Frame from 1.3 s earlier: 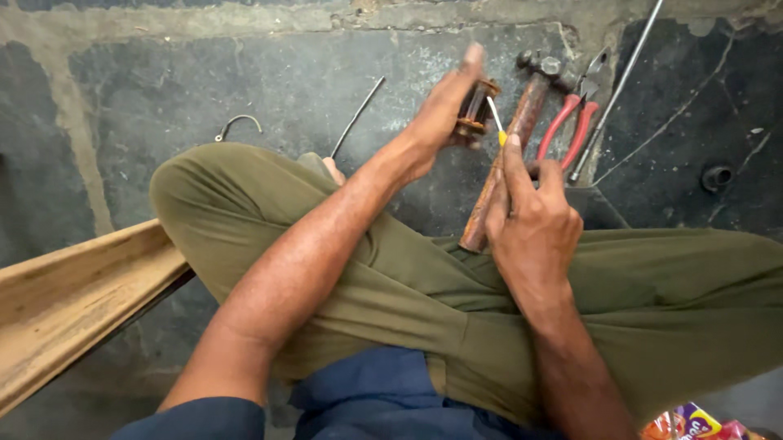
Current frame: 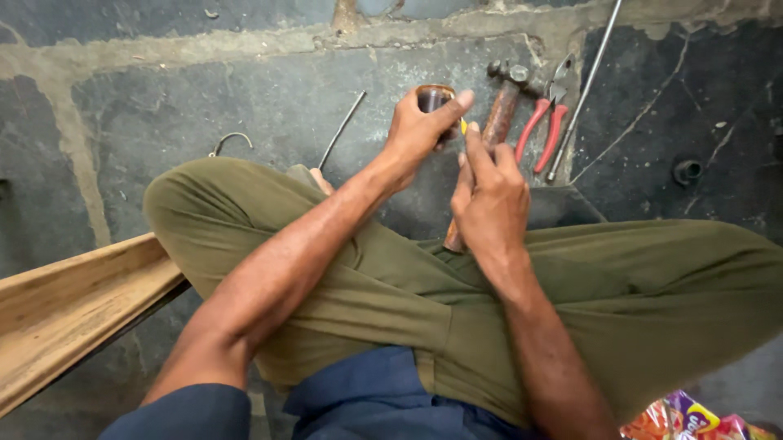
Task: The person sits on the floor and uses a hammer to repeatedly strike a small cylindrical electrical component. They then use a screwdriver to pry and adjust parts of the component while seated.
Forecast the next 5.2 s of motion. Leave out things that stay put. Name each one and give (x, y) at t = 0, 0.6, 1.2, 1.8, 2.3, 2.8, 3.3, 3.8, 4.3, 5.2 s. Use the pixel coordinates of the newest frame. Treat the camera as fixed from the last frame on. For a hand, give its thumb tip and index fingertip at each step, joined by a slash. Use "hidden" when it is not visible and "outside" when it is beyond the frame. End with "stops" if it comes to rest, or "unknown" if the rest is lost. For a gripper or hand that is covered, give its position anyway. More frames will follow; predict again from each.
small cylindrical coil component: (437, 105) (442, 88) (446, 88) (431, 99) (434, 102) (454, 127) (449, 117) (459, 119) (446, 107) (451, 100)
yellow and green screwdriver: (465, 127) (523, 111) (480, 125) (466, 139) (461, 138) (480, 122) (473, 142) (483, 138) (478, 126) (457, 108)
left hand: (467, 95)/(454, 105) (430, 55)/(476, 61) (437, 50)/(458, 74) (432, 117)/(416, 76) (444, 125)/(424, 89) (451, 150)/(448, 110) (441, 119)/(442, 97) (443, 124)/(453, 101) (437, 119)/(445, 86) (450, 121)/(460, 82)
right hand: (463, 156)/(469, 122) (512, 135)/(536, 102) (489, 146)/(489, 124) (469, 161)/(472, 135) (462, 171)/(463, 139) (481, 151)/(484, 123) (479, 175)/(479, 147) (485, 174)/(484, 144) (489, 151)/(487, 130) (484, 113)/(470, 105)

